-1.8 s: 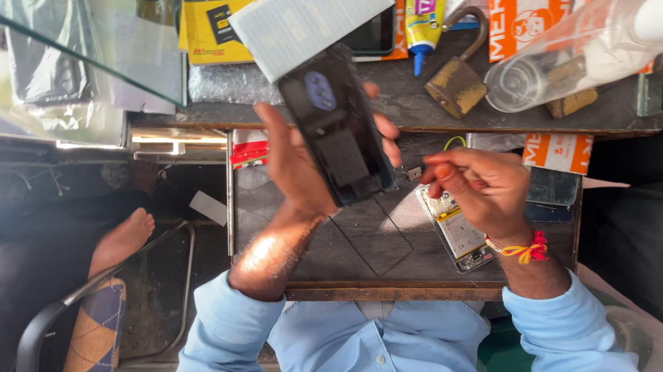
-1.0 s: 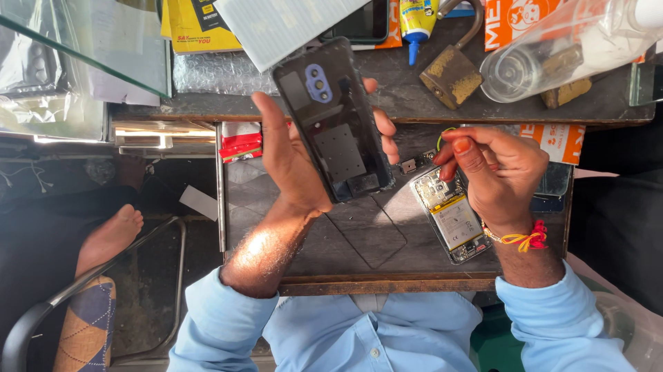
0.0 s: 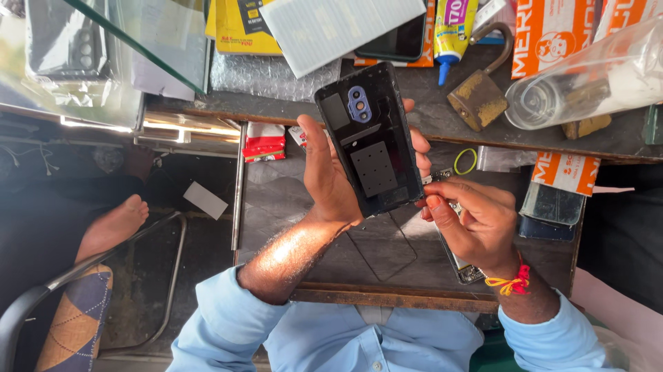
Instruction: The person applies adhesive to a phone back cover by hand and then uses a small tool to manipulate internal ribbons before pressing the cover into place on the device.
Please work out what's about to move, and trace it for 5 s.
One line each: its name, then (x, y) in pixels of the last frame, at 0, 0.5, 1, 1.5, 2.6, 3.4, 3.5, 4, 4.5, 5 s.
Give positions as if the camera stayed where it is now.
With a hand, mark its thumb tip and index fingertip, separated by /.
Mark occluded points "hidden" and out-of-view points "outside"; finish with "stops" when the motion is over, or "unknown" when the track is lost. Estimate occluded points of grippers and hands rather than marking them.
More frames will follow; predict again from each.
phone back cover, blue outside and black inside: (370, 139) (370, 140) (375, 136) (368, 136) (342, 112) (469, 207) (475, 218) (480, 266) (583, 244) (491, 256)
left hand: (295, 123)/(405, 108) (291, 119)/(407, 109) (302, 104)/(415, 100) (296, 102)/(408, 98) (261, 110)/(377, 86) (461, 176)/(506, 180) (468, 195)/(498, 206) (482, 263)/(480, 271) (415, 321)/(397, 300) (402, 318)/(391, 297)
right hand: (431, 199)/(426, 188) (433, 199)/(427, 190) (440, 194)/(434, 185) (448, 200)/(439, 188) (351, 282)/(366, 283) (526, 236)/(444, 221) (526, 238)/(450, 225) (540, 287)/(469, 268) (644, 287)/(562, 237) (485, 280)/(527, 256)

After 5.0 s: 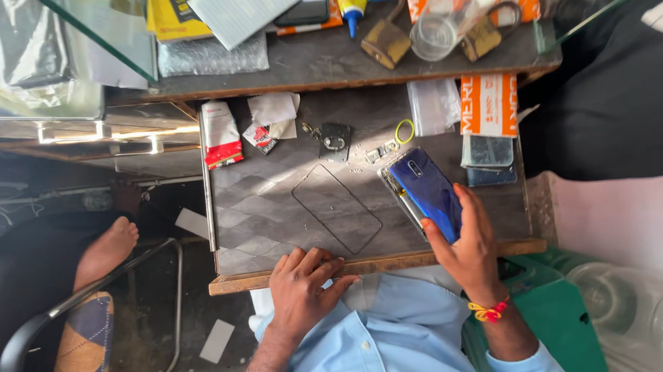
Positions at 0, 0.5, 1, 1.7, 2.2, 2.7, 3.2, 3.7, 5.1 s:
phone back cover, blue outside and black inside: (427, 196) (415, 198) (412, 198) (405, 200) (398, 189) (392, 187) (340, 230) (278, 165) (346, 208)
thin black rectangular phone frame: (337, 209) (337, 209) (337, 209) (337, 209) (337, 209) (337, 209) (337, 209) (322, 229) (470, 121)
left hand: (356, 281)/(340, 263) (360, 291)/(346, 272) (359, 293)/(344, 273) (368, 176)/(368, 164) (364, 148)/(366, 136) (325, 154)/(319, 139) (335, 224)/(300, 188) (202, 128)/(250, 97) (280, 163)/(351, 136)
right hand: (427, 221)/(458, 186) (411, 227)/(446, 189) (408, 227)/(442, 187) (403, 235)/(434, 186) (396, 223)/(429, 174) (397, 215)/(421, 177) (361, 267)/(359, 261) (355, 237)/(360, 232) (504, 153)/(509, 155)

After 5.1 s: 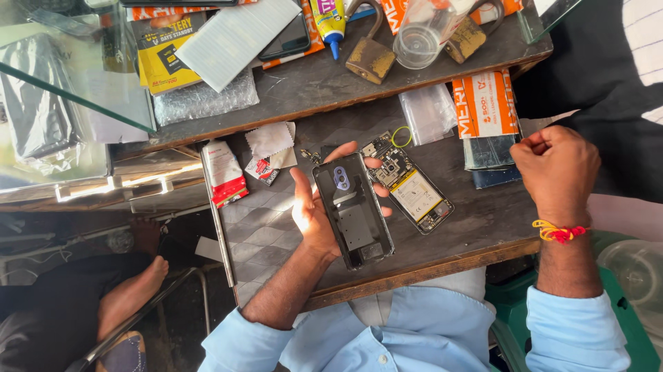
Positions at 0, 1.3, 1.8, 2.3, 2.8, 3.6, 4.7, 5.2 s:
phone back cover, blue outside and black inside: (353, 211) (330, 198) (322, 193) (322, 195) (322, 194) (344, 183) stops
left hand: (289, 172)/(354, 143) (265, 169)/(325, 137) (256, 179)/(309, 139) (257, 191)/(310, 146) (250, 179)/(305, 142) (371, 199)/(369, 190) (364, 193)/(365, 188) (367, 194)/(367, 191)
right hand: (524, 148)/(530, 150) (389, 267)/(390, 262) (375, 219)/(374, 207) (369, 218)/(373, 213) (380, 225)/(380, 214) (399, 199)/(399, 193) (395, 200)/(396, 192) (395, 215)/(389, 208)

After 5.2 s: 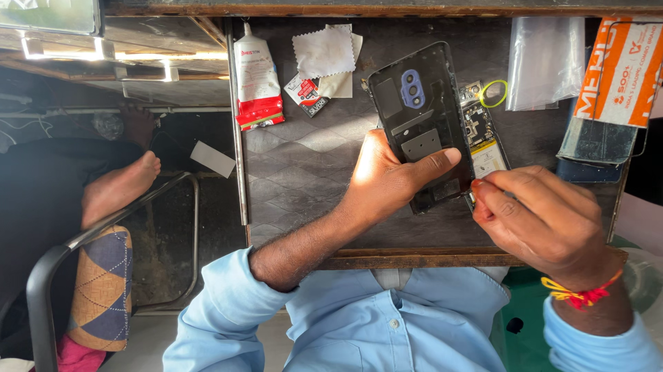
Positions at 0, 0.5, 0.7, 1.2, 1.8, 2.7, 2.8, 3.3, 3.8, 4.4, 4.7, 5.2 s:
phone back cover, blue outside and black inside: (422, 128) (420, 131) (422, 132) (418, 126) (421, 124) (416, 124) (420, 125) (415, 123) (420, 126) (447, 149) (348, 76) (303, 67)
left hand: (455, 155)/(455, 150) (452, 158)/(454, 155) (453, 161)/(454, 158) (450, 156)/(452, 153) (450, 155)/(445, 164) (449, 153)/(449, 154) (450, 153)/(448, 157) (448, 153)/(447, 153) (449, 152)/(449, 161) (456, 178)/(445, 184) (387, 108)/(382, 91) (349, 82)/(343, 65)
right hand: (483, 191)/(484, 183) (469, 204)/(480, 188) (470, 202)/(479, 188) (467, 185)/(483, 175) (466, 184)/(476, 176) (514, 177)/(524, 175) (514, 216)/(516, 214) (474, 201)/(484, 198) (473, 191)/(476, 183) (466, 199)/(474, 186) (507, 173)/(519, 171) (406, 96)/(413, 79)

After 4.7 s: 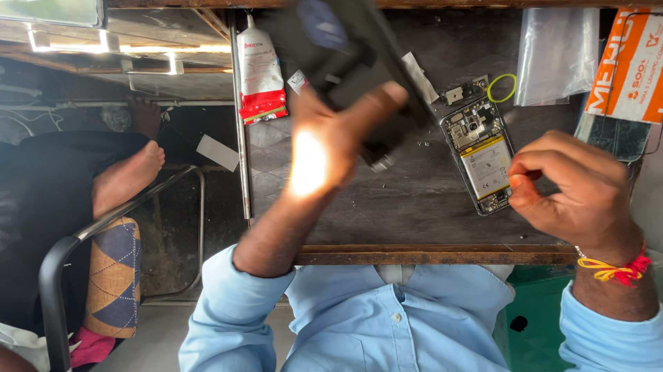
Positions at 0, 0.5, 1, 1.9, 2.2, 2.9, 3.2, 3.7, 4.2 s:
phone back cover, blue outside and black inside: (350, 67) (306, 57) (313, 57) (372, 85) (372, 85) (413, 98) (466, 121) (448, 184) (431, 177)
crumpled white wipe: (416, 77) (405, 70) (494, 41) hidden hidden hidden hidden hidden hidden
left hand: (388, 100)/(384, 83) (351, 73)/(345, 56) (359, 75)/(346, 51) (407, 108)/(407, 102) (405, 109)/(405, 107) (337, 67)/(407, 82) (320, 70)/(429, 92) (417, 127)/(479, 167) (419, 114)/(492, 154)
right hand: (508, 168)/(520, 165) (408, 89)/(415, 73) (521, 34)/(518, 28) (446, 146)/(444, 138) (442, 143)/(444, 139) (481, 161)/(502, 136) (571, 122)/(575, 118) (493, 133)/(524, 94) (516, 134)/(517, 129)

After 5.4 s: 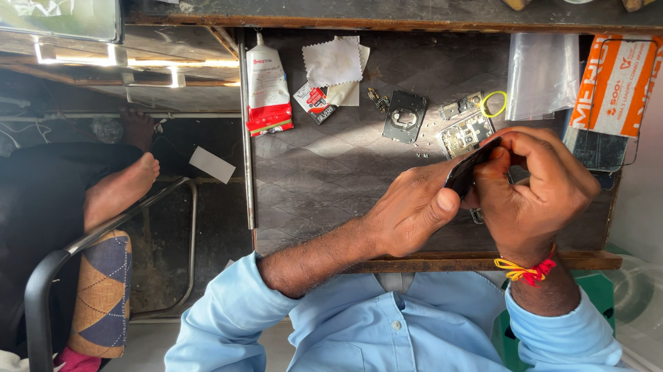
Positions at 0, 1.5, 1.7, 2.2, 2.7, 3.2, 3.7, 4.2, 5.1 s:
phone back cover, blue outside and black inside: (471, 170) (476, 178) (475, 176) (468, 179) (471, 179) (446, 190) (444, 183) (449, 191) (443, 189)
left hand: (450, 198)/(484, 168) (454, 210)/(483, 161) (452, 209)/(483, 163) (442, 202)/(486, 157) (445, 204)/(484, 161) (410, 161)/(484, 149) (401, 156)/(482, 131) (411, 185)/(481, 123) (425, 167)/(460, 116)
right hand: (491, 144)/(501, 141) (492, 147)/(506, 151) (497, 145)/(504, 151) (496, 153)/(504, 147) (501, 141)/(508, 147) (527, 226)/(541, 231) (599, 215)/(606, 209) (481, 157)/(487, 150) (440, 146)/(460, 136)

